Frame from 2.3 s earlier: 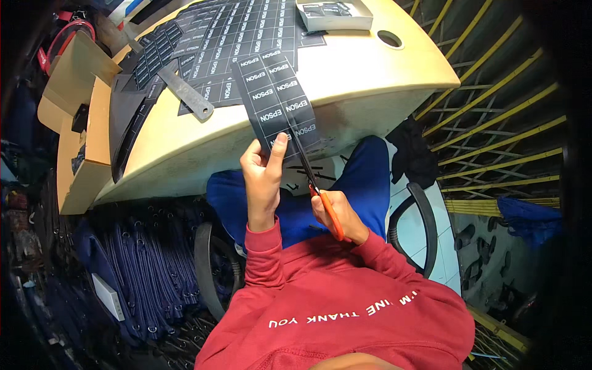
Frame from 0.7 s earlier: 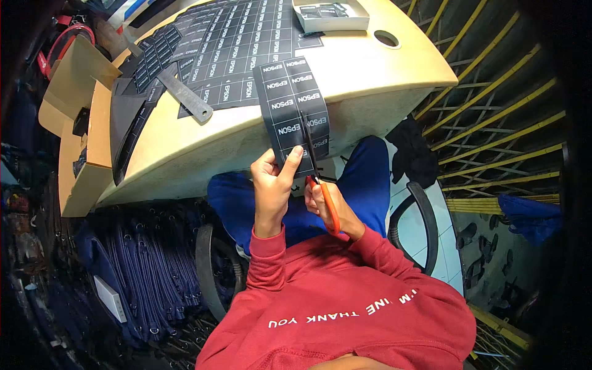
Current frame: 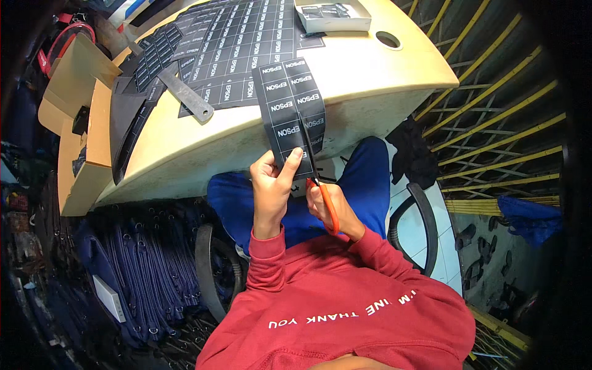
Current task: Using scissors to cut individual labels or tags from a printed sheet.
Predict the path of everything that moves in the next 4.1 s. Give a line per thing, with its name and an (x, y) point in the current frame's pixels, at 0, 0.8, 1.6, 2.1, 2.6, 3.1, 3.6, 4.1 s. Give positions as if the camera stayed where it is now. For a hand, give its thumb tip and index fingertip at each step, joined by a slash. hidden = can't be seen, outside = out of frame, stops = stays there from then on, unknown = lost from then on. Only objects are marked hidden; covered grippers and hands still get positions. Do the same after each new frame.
black EPSON label strip: (290, 113) (291, 120) (296, 127) stops
left hand: (298, 151)/(299, 150) (293, 130)/(293, 131) (299, 137)/(298, 136) (297, 137)/(298, 135) (285, 118)/(289, 120) (301, 130)/(300, 126) stops

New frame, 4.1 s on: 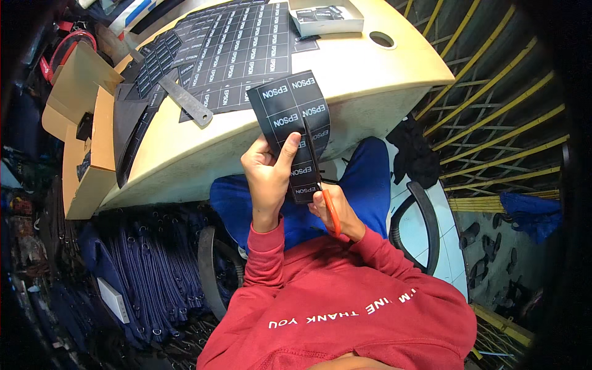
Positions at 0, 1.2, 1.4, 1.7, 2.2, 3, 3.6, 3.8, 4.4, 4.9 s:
black EPSON label strip: (294, 129) (299, 138) (301, 140) (300, 140) (300, 141) (305, 159) (303, 161) (302, 161) (301, 164) (305, 169)
left hand: (296, 134)/(294, 130) (301, 141)/(300, 136) (303, 143)/(301, 139) (303, 143)/(301, 140) (302, 142)/(302, 139) (304, 140)/(303, 135) (301, 142)/(301, 137) (301, 142)/(301, 139) (299, 139)/(300, 137) (305, 149)/(305, 145)

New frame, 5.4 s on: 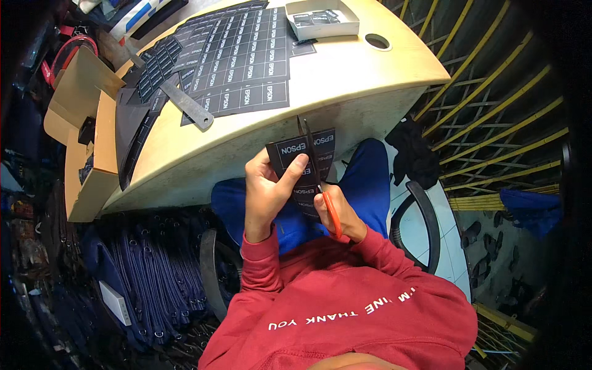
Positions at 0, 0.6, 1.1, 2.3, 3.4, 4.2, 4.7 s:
orange-handled scissors: (319, 185) (321, 188) (318, 194) (317, 197) (332, 183) (346, 140) (328, 153)
black EPSON label strip: (303, 174) (305, 177) (300, 184) (301, 186) (232, 36) (273, 150) (262, 165)
black EPSON label strip: hidden hidden hidden (324, 162) (240, 63) stops
left hand: (302, 155)/(299, 145) (293, 167)/(307, 117) (287, 182)/(304, 153) (288, 180)/(310, 150) (209, 28)/(202, 19) (271, 158)/(256, 99) (270, 177)/(259, 142)
right hand: (314, 196)/(305, 189) (313, 200)/(307, 198) (311, 207)/(307, 204) (309, 209)/(311, 208) (329, 198)/(325, 208) (284, 174)/(292, 153) (278, 191)/(286, 171)

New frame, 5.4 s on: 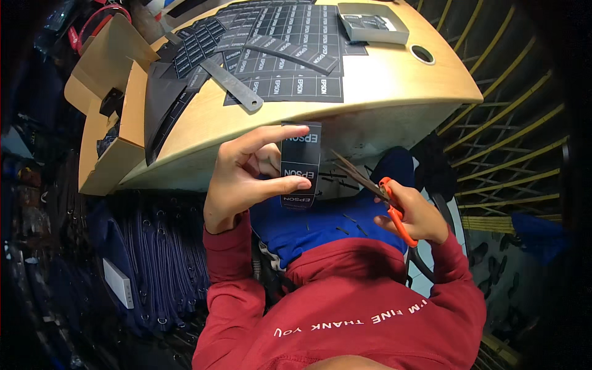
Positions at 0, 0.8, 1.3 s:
orange-handled scissors: (382, 193) (374, 207) (370, 208)
black EPSON label strip: (300, 165) (314, 190) (314, 191)
left hand: (304, 185)/(302, 130) (311, 210)/(324, 156) (312, 211)/(325, 158)
right hand: (378, 223)/(383, 201) (384, 236)/(380, 226) (382, 233)/(375, 229)

